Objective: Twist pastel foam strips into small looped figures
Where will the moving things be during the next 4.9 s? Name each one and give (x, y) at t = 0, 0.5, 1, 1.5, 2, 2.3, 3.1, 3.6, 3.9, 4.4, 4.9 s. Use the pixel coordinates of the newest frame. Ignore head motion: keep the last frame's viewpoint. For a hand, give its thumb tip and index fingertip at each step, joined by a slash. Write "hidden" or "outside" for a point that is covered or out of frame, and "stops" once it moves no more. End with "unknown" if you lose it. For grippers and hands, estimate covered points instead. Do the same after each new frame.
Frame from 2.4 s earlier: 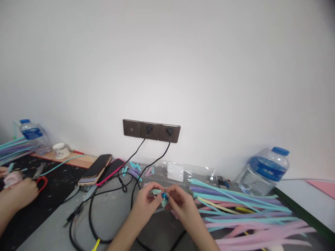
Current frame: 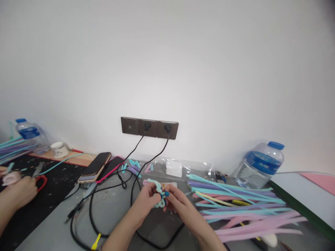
mint green looped pipe cleaner figure: (160, 194) (165, 191) (168, 194) (167, 190) (166, 190) (168, 190) (168, 189) (168, 191) (161, 184) (161, 186) (162, 190)
left hand: (164, 197)/(165, 192) (163, 188)/(163, 182) (158, 191)/(166, 191) (161, 188)/(166, 191) (162, 185)/(166, 191) (164, 189)/(167, 190) (163, 192)/(163, 192) (160, 195)/(164, 197) (161, 186)/(162, 189) (163, 190)/(163, 192) (161, 190)/(163, 187)
right hand: (165, 190)/(164, 197) (169, 186)/(171, 192) (169, 187)/(168, 184) (171, 184)/(172, 181) (169, 184)/(169, 183) (171, 184)/(170, 184) (164, 190)/(164, 191) (166, 193)/(163, 192) (165, 190)/(162, 188) (165, 190)/(165, 190) (168, 188)/(168, 184)

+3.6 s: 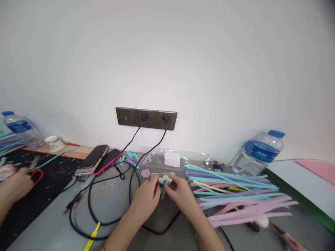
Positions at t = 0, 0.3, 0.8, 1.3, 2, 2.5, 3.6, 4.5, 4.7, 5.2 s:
mint green looped pipe cleaner figure: (165, 181) (158, 175) (158, 177) (160, 180) (160, 193) (158, 188) (165, 186) (166, 179) (167, 178) (165, 174)
left hand: (158, 185)/(161, 187) (159, 177)/(159, 180) (161, 180)/(161, 182) (158, 181)/(161, 177) (165, 187)/(165, 179) (162, 181)/(159, 177) (158, 182)/(162, 182) (167, 183)/(167, 181) (169, 184)/(169, 181) (161, 178)/(156, 174)
right hand: (164, 183)/(161, 182) (162, 181)/(159, 179) (162, 180)/(162, 181) (166, 179)/(165, 174) (166, 182)/(163, 182) (164, 181)/(164, 181) (166, 177)/(167, 193) (168, 173)/(168, 182) (170, 173)/(170, 182) (165, 175)/(165, 181)

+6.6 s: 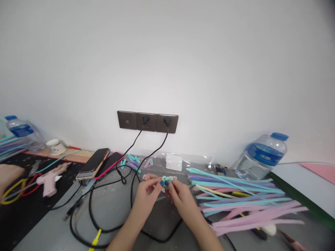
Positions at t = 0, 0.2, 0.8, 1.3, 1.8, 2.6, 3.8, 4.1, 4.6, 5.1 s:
mint green looped pipe cleaner figure: (166, 181) (166, 183) (166, 183) (167, 184) (162, 175) (162, 186) (166, 185) (167, 185) (165, 185) (165, 183)
left hand: (162, 183)/(166, 186) (163, 182)/(165, 185) (166, 182)/(167, 183) (169, 188)/(167, 181) (163, 181)/(163, 180) (161, 180)/(163, 180) (163, 190)/(165, 177) (161, 187)/(166, 178) (159, 187)/(167, 175) (163, 185)/(161, 173)
right hand: (166, 182)/(167, 195) (169, 180)/(168, 196) (168, 181)/(167, 189) (167, 181)/(166, 191) (167, 181)/(166, 189) (169, 187)/(167, 192) (169, 182)/(172, 185) (168, 182)/(173, 187) (167, 183)/(172, 185) (166, 183)/(171, 183)

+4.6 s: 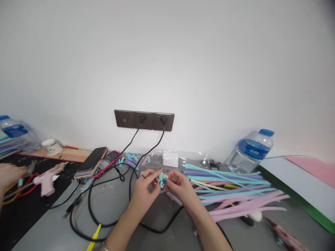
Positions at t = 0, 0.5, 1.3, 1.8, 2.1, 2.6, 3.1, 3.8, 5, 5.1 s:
mint green looped pipe cleaner figure: (162, 180) (162, 179) (160, 187) (161, 187) (161, 186) (164, 186) (162, 185) (160, 180) stops
left hand: (156, 183)/(164, 171) (160, 181)/(158, 169) (156, 186)/(158, 184) (156, 183)/(158, 187) (156, 183)/(159, 186) (158, 183)/(161, 187) (160, 180)/(159, 185) (161, 177)/(160, 184) (162, 183)/(162, 187) (163, 183)/(163, 187)
right hand: (164, 179)/(168, 180) (163, 178)/(168, 178) (162, 184)/(162, 185) (163, 184)/(162, 186) (164, 183)/(163, 185) (165, 182)/(171, 185) (162, 180)/(165, 183) (162, 180)/(160, 179) (162, 181)/(168, 182) (161, 182)/(166, 183)

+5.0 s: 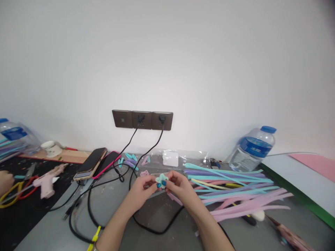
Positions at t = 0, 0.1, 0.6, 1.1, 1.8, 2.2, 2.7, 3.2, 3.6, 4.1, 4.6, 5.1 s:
mint green looped pipe cleaner figure: (162, 181) (161, 180) (160, 179) (163, 179) (159, 179) (159, 180) (161, 188) (162, 194) (161, 180) stops
left hand: (161, 184)/(162, 188) (162, 184)/(163, 187) (162, 183)/(163, 189) (166, 185)/(161, 188) (159, 178)/(158, 180) (157, 178)/(157, 178) (159, 183)/(160, 183) (158, 189)/(160, 188) (162, 185)/(160, 176) (158, 180)/(158, 174) (156, 175)/(158, 176) (158, 178)/(157, 181)
right hand: (161, 182)/(167, 183) (161, 183)/(166, 183) (162, 182)/(162, 185) (162, 182)/(163, 186) (158, 183)/(161, 188) (160, 178)/(162, 184) (163, 183)/(163, 182) (163, 190)/(164, 189) (164, 177)/(167, 179) (164, 177)/(167, 182) (166, 176)/(168, 179) (167, 175)/(170, 179)

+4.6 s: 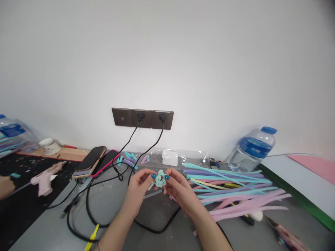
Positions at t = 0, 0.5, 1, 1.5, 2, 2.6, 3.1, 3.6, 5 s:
left hand: (155, 175)/(157, 176) (158, 177)/(156, 180) (162, 183)/(159, 183) (164, 184)/(161, 185) (163, 180)/(164, 183) (164, 182)/(159, 184) (161, 178)/(159, 178) (165, 187)/(163, 181) (159, 178)/(153, 176)

